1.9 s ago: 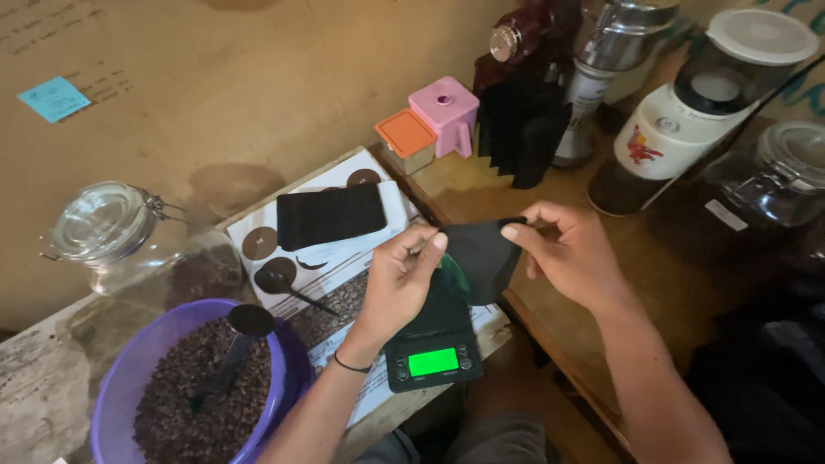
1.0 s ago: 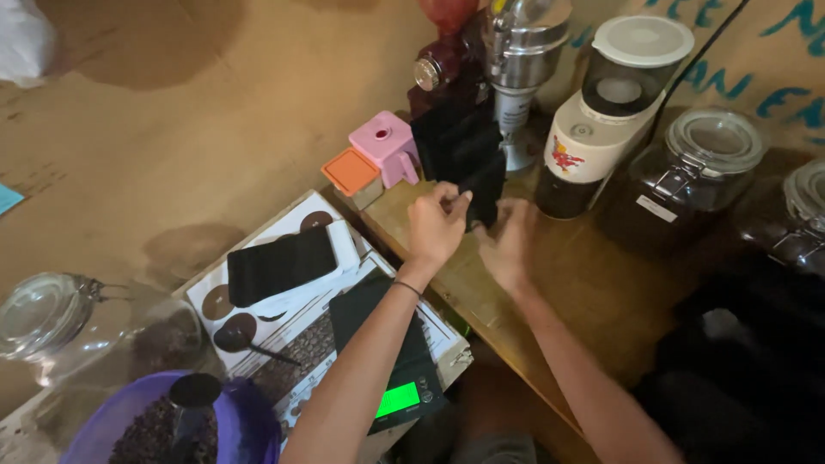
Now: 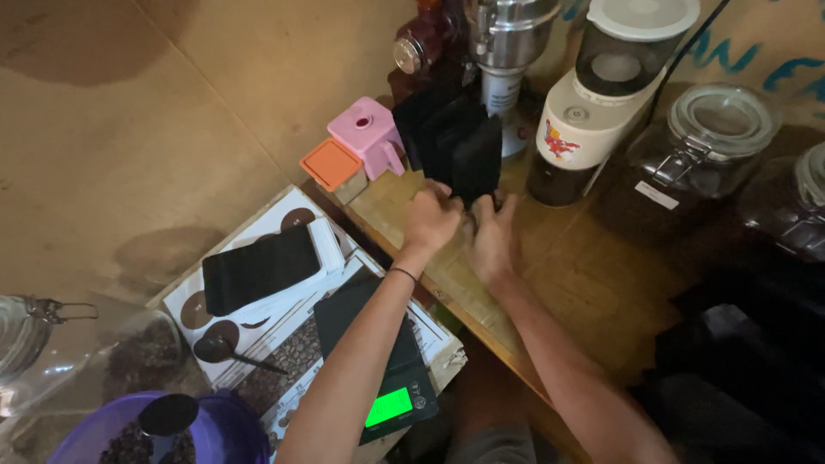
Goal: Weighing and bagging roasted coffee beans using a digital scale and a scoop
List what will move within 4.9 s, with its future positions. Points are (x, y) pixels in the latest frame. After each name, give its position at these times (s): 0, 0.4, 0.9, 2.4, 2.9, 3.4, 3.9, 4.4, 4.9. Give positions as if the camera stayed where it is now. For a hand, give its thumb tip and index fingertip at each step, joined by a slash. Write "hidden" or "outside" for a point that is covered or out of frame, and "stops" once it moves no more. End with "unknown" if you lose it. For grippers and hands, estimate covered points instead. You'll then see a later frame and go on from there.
black coffee pouch: (260, 269) (260, 269) (260, 269) (263, 269) (323, 271) (371, 286) (359, 286) (344, 299) (349, 298)
left hand: (460, 197)/(451, 192) (465, 202)/(463, 200) (468, 199)/(465, 198) (263, 329)/(248, 301) (237, 317)/(228, 318) (280, 312)/(287, 319) (285, 320)/(293, 326) (308, 334)/(308, 337) (318, 337)/(318, 333)
right hand: (471, 220)/(487, 204) (478, 204)/(490, 195) (493, 186)/(511, 180) (275, 299)/(263, 279) (317, 268)/(318, 258) (378, 245)/(382, 243) (351, 276)/(351, 273) (300, 351)/(291, 341) (309, 348)/(300, 343)

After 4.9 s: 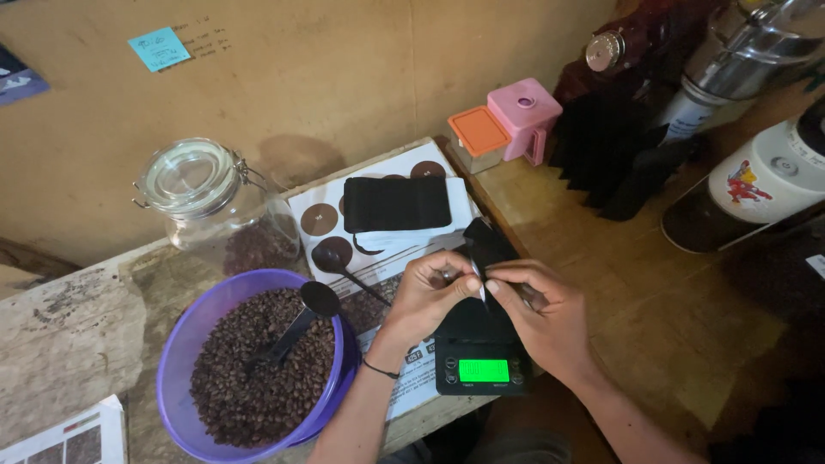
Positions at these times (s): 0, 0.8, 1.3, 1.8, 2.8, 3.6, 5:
black coffee pouch: (490, 255) (493, 253) (487, 249) (491, 257) (489, 277) stops
left hand: (480, 277)/(477, 274) (485, 282)/(482, 285) (478, 274)/(471, 289) (494, 293)/(480, 305) (445, 247)/(444, 234) (449, 248)/(442, 252) (433, 243)/(441, 255)
right hand: (490, 282)/(486, 275) (494, 279)/(500, 285) (510, 274)/(502, 284) (500, 282)/(507, 283) (507, 310)/(514, 288) (502, 315)/(517, 294) (522, 319)/(542, 312)

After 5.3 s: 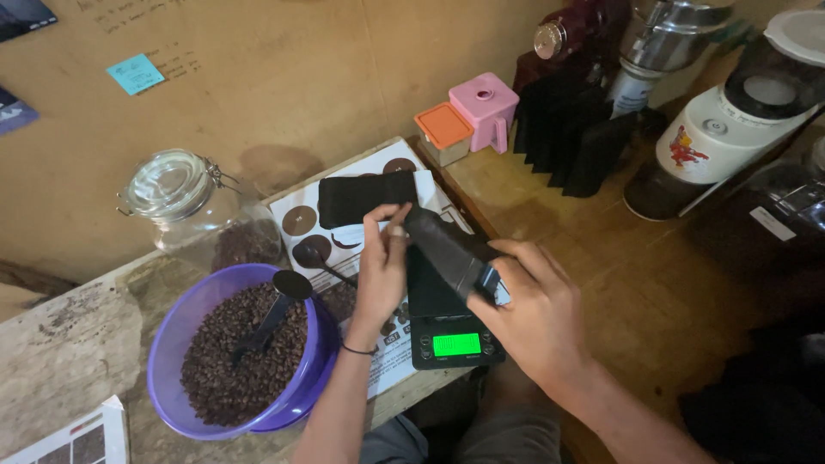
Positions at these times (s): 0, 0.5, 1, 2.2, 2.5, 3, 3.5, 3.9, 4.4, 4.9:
black coffee pouch: (452, 256) (453, 275) (438, 297) outside outside outside outside outside outside outside
black measuring scoop: (268, 322) (268, 322) (268, 322) (273, 322) (292, 323) (296, 316) (283, 331) (273, 324) stops
left hand: (396, 227)/(398, 214) (462, 273)/(456, 251) (444, 278)/(439, 265) outside/(268, 459) outside/(193, 458) outside/(165, 459) outside/(110, 459) outside/(90, 449) outside/(102, 442) outside/(94, 445)
right hand: (477, 277)/(488, 266) (448, 283)/(469, 298) (430, 317)/(429, 263) (242, 341)/(207, 321) (247, 344)/(230, 342) (257, 338)/(233, 332) (230, 360)/(207, 358) (215, 341)/(202, 334) (209, 362)/(199, 359) (219, 341)/(221, 345)

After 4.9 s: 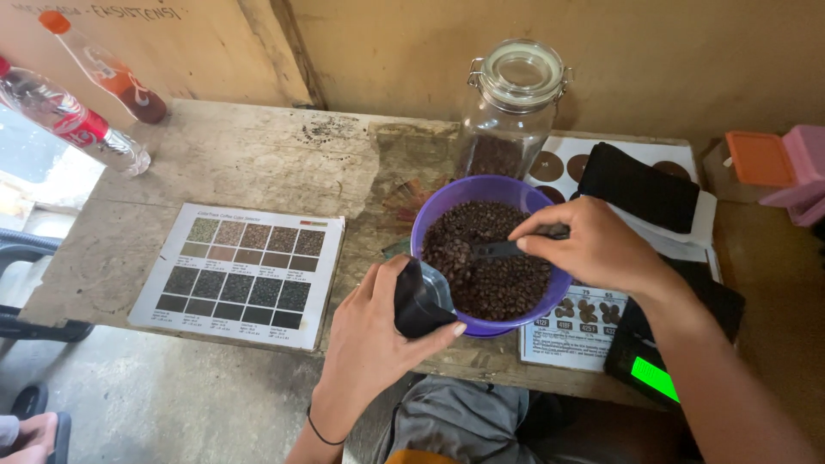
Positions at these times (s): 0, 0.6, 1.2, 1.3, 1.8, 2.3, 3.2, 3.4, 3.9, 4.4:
black coffee pouch: (423, 299) (433, 284) (428, 283) (427, 286) (427, 299) (434, 287) (428, 290) (426, 293) (428, 278) (425, 279)
black measuring scoop: (500, 249) (503, 264) (510, 244) (507, 234) (489, 256) (522, 244) (517, 234) (500, 268) (520, 238) (481, 275)
left hand: (458, 327)/(411, 265) (472, 306)/(418, 253) (469, 307)/(409, 252) (466, 308)/(407, 254) (464, 323)/(410, 263) (472, 312)/(414, 257) (466, 313)/(410, 259) (463, 316)/(406, 261) (469, 299)/(407, 246) (466, 294)/(409, 245)
right hand: (522, 244)/(514, 247) (521, 269)/(512, 262) (542, 256)/(538, 248) (534, 243)/(524, 229) (512, 250)/(498, 252) (550, 238)/(535, 242) (538, 245)/(527, 231) (512, 267)/(501, 263) (548, 238)/(539, 237) (530, 315)/(499, 290)

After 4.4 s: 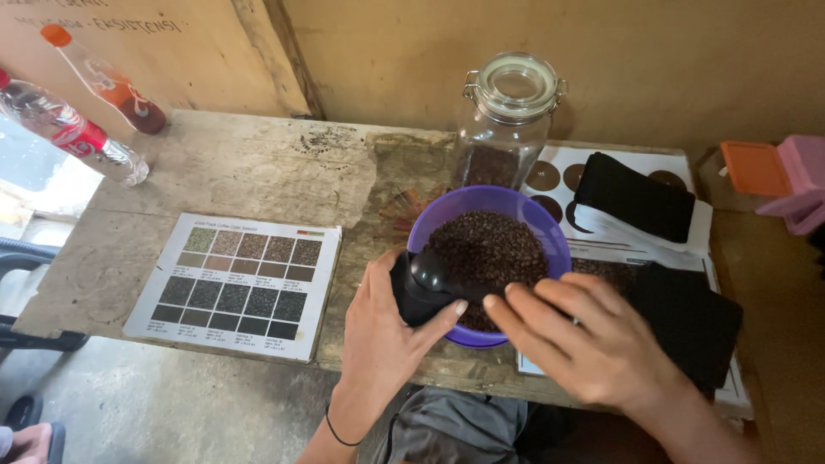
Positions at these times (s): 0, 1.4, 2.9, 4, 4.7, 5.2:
black coffee pouch: (420, 291) (428, 309) (481, 322) (767, 314) (760, 305) (765, 314)
black measuring scoop: (474, 289) (500, 261) (518, 272) (507, 268) stops
left hand: (462, 306)/(405, 257) (469, 327)/(409, 277) (533, 343)/(460, 293) (726, 302)/(723, 299) (709, 299)/(704, 298) (727, 312)/(726, 312)
right hand: (524, 329)/(493, 303) (518, 274)/(506, 258) (549, 282)/(548, 282) (794, 338)/(807, 344) (781, 338)/(796, 344) (778, 343)/(789, 355)

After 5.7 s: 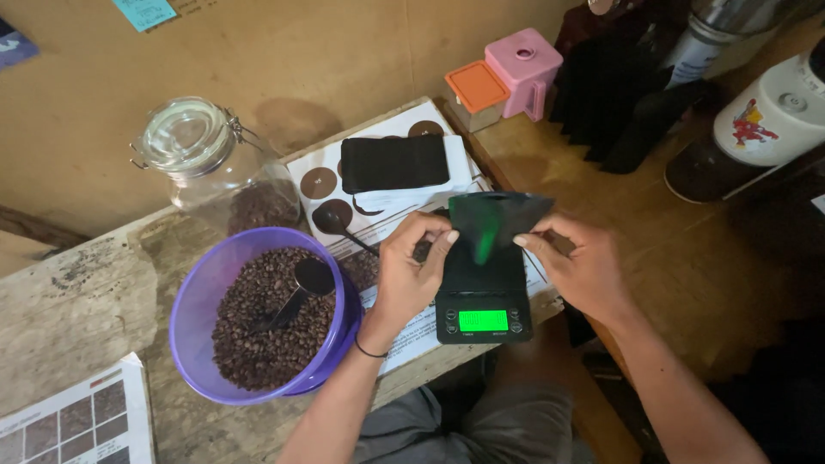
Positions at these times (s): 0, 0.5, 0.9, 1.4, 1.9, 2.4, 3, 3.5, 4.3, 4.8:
black coffee pouch: (492, 232) (488, 227) (488, 228) (488, 223) (488, 223) (457, 239) (326, 287) (305, 297) (304, 300) (302, 306)
left hand: (453, 229)/(453, 233) (452, 231)/(450, 234) (452, 232)/(452, 232) (413, 221)/(416, 210) (422, 231)/(411, 202) (447, 267)/(420, 212) (329, 336)/(318, 297) (330, 350)/(326, 305) (352, 347)/(340, 316) (346, 363)/(330, 309)
right hand: (514, 240)/(526, 241) (515, 233)/(526, 230) (516, 238)/(520, 231) (534, 228)/(535, 216) (552, 216)/(544, 201) (490, 222)/(486, 203) (325, 293)/(311, 247) (309, 293)/(266, 280) (308, 300)/(261, 289) (302, 303)/(258, 288)

